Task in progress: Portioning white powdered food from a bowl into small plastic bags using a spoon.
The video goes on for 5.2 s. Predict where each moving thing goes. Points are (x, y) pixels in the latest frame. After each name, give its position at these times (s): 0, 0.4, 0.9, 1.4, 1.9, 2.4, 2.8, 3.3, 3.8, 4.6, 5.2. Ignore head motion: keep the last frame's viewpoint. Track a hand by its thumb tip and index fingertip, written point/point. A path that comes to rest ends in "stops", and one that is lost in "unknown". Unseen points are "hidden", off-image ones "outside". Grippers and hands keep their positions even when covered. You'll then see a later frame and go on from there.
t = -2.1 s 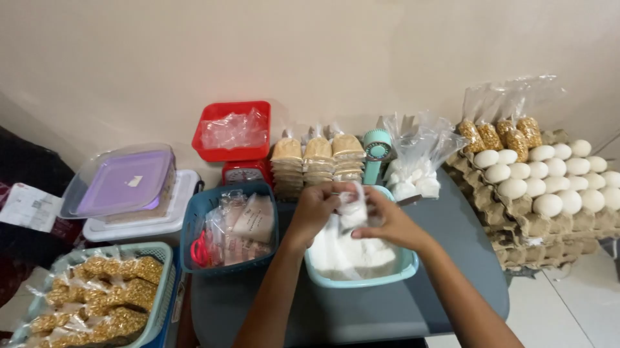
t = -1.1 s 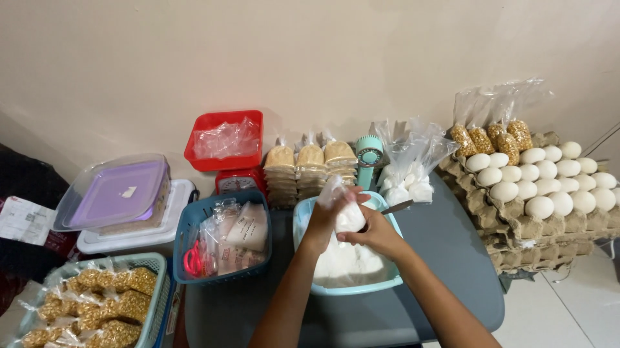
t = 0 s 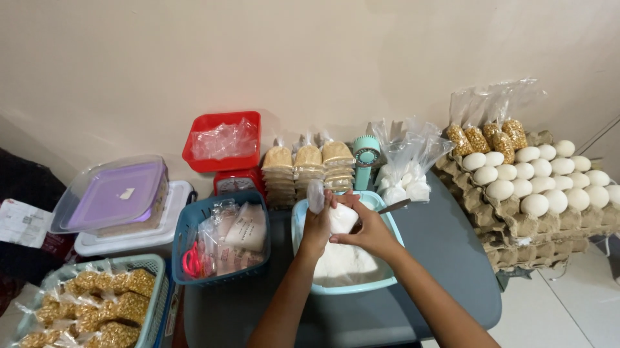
small clear plastic bag of white powder: (341, 218) (343, 199) (336, 201) (338, 202) (336, 200) (339, 202) (338, 206) (339, 204) (341, 204) (335, 202) (333, 202)
left hand: (328, 188)/(337, 210) (330, 172)/(342, 188) (318, 170)/(327, 191) (328, 167)/(336, 190) (315, 170)/(323, 191) (324, 170)/(332, 192) (332, 164)/(343, 188) (334, 165)/(347, 188) (330, 166)/(343, 189) (322, 166)/(325, 192) (313, 172)/(321, 191)
right hand: (324, 246)/(338, 216) (329, 221)/(336, 199) (325, 223)/(333, 190) (329, 218)/(337, 192) (333, 204)/(337, 198) (333, 202)/(337, 196) (335, 203)/(336, 195) (328, 216)/(332, 195) (331, 206)/(334, 193) (325, 219)/(332, 188) (339, 203)/(340, 188)

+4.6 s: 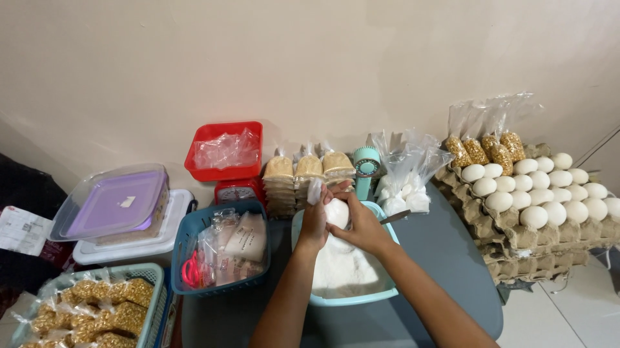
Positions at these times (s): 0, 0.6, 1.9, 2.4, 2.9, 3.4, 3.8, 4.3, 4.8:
left hand: (324, 177)/(326, 203) (314, 182)/(323, 202) (339, 195)/(349, 179) (333, 191)/(351, 175) (320, 185)/(342, 173) (311, 187)/(324, 179) (322, 186)/(342, 180) (323, 192)/(337, 194) (319, 194)/(326, 194)
right hand: (326, 230)/(333, 199) (340, 214)/(341, 199) (354, 191)/(343, 186) (350, 198)/(341, 196) (340, 210)/(342, 194) (324, 230)/(335, 198) (339, 209)/(333, 207) (332, 217)/(338, 199) (334, 208)/(335, 199)

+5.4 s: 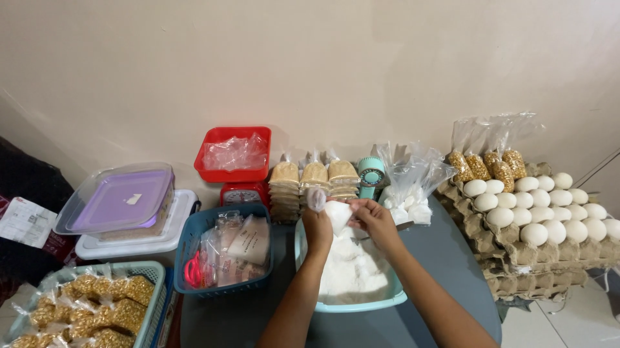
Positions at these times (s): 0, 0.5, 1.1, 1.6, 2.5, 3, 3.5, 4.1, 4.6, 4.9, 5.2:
small clear plastic bag of white powder: (336, 215) (337, 214) (335, 213) (342, 209) (340, 216) (343, 210) (345, 221) (347, 242) (345, 250) (343, 253) (347, 258)
left hand: (319, 197)/(329, 197) (319, 197)/(325, 197) (318, 192)/(333, 188) (326, 192)/(339, 194) (329, 193)/(339, 197) (343, 201)/(342, 206) (349, 216)/(344, 219) (356, 221)/(354, 236) (358, 226)/(362, 243) (359, 226)/(361, 244) (365, 230)/(366, 249)
right hand: (350, 205)/(347, 205) (341, 218)/(343, 199) (333, 224)/(337, 209) (338, 221)/(344, 201) (345, 212)/(345, 199) (350, 217)/(348, 181) (357, 206)/(354, 198) (399, 175)/(395, 169) (349, 216)/(351, 211) (371, 220)/(379, 216) (373, 217)/(375, 214)

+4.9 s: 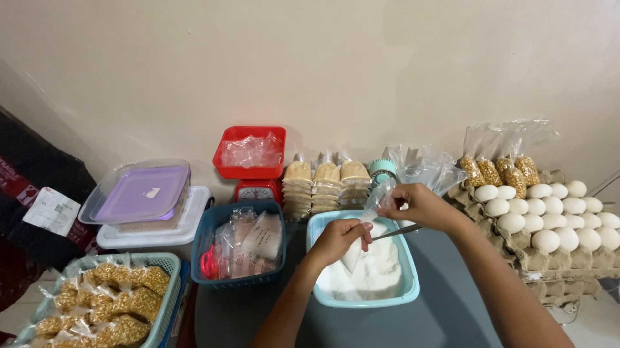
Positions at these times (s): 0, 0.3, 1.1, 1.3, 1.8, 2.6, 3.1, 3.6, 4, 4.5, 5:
small clear plastic bag of white powder: (353, 250) (356, 255) (351, 259) (352, 262) (348, 257) (360, 225) (373, 241) (367, 235) (361, 232) (378, 246) (363, 228)
left hand: (368, 225)/(370, 243) (374, 229)/(375, 247) (368, 235)/(369, 253) (373, 239)/(373, 257) (359, 230)/(362, 250) (356, 200)/(369, 195) (379, 226)/(381, 235) (364, 221)/(369, 223) (345, 210)/(357, 209) (367, 220)/(372, 221) (363, 222)/(359, 221)
right hand: (380, 219)/(388, 215) (382, 216)/(385, 214) (408, 185)/(395, 177) (378, 207)/(372, 179) (440, 149)/(445, 150) (368, 223)/(367, 211) (357, 204)/(363, 220) (379, 201)/(378, 212) (354, 250)/(351, 241) (373, 230)/(370, 216) (366, 215)/(366, 209)

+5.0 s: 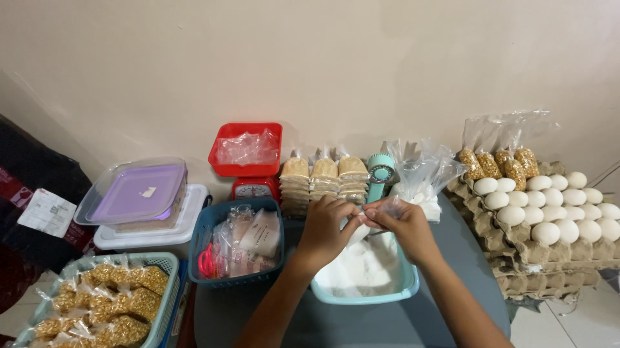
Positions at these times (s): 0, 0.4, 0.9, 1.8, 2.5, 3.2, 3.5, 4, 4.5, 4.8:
small clear plastic bag of white powder: (361, 226) (357, 237) (361, 224) (355, 235) (356, 228) (361, 233) (361, 238) (358, 244) (356, 249) (352, 250)
left hand: (362, 220)/(357, 219) (352, 210)/(359, 213) (340, 205)/(353, 204) (345, 209)/(353, 206) (354, 226)/(350, 221) (350, 196)/(347, 194) (341, 188)/(340, 188) (334, 180)/(333, 182) (327, 178)/(327, 181) (325, 175)/(325, 178)
right hand: (365, 213)/(365, 207) (357, 217)/(357, 211) (366, 214)/(373, 209) (355, 214)/(359, 213) (360, 212)/(356, 209) (352, 209)/(350, 213) (346, 214)/(340, 220) (348, 221)/(342, 231) (345, 224)/(338, 237) (344, 224)/(336, 238)

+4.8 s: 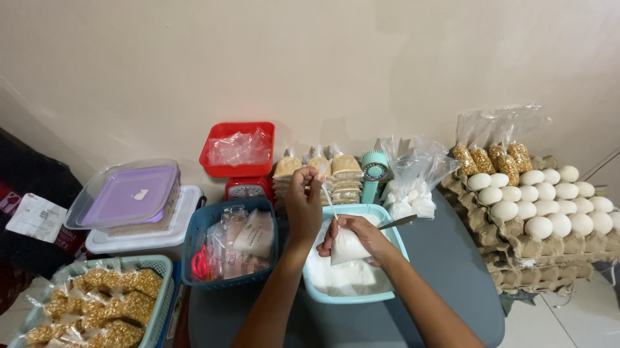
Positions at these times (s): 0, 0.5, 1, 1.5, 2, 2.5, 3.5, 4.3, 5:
small clear plastic bag of white powder: (347, 246) (347, 238) (418, 201) (439, 222) (408, 222) stops
metal spoon: (389, 224) (389, 224) (389, 224) (389, 224) (389, 224) (389, 224) (389, 224) (369, 226) (371, 258)
left hand: (319, 172)/(318, 175) (334, 172)/(333, 173) (378, 150)/(373, 141) (340, 228)/(341, 224) (341, 232)/(340, 228) (346, 239)/(340, 239) (350, 235)/(344, 247) (330, 233)/(333, 228) (330, 234)/(334, 232)
right hand: (338, 221)/(331, 235) (336, 217)/(328, 225) (405, 211)/(404, 186) (432, 228)/(433, 217) (407, 224)/(416, 207) (403, 226)/(409, 216) (360, 225)/(363, 231) (399, 218)/(393, 229) (412, 278)/(402, 275)

